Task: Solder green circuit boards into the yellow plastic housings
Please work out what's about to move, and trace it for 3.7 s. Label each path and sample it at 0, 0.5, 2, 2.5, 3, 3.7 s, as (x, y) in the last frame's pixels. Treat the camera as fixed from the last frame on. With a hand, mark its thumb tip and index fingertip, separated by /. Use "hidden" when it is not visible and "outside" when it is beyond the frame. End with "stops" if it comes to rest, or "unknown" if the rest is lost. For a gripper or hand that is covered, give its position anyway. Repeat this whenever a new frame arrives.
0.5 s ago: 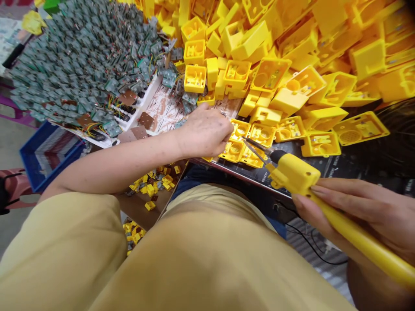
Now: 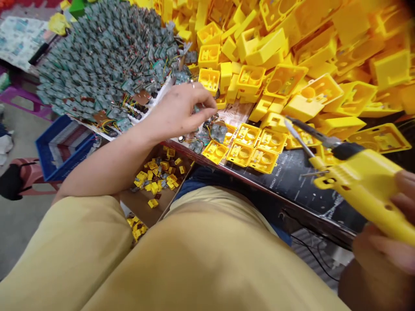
yellow soldering gun: (300, 159) (291, 129) (291, 192) hidden hidden (296, 147)
left hand: (215, 117)/(216, 116) (197, 124)/(206, 124) (231, 149)/(223, 153) (229, 148)/(221, 154) (232, 149)/(222, 153) (197, 115)/(190, 116)

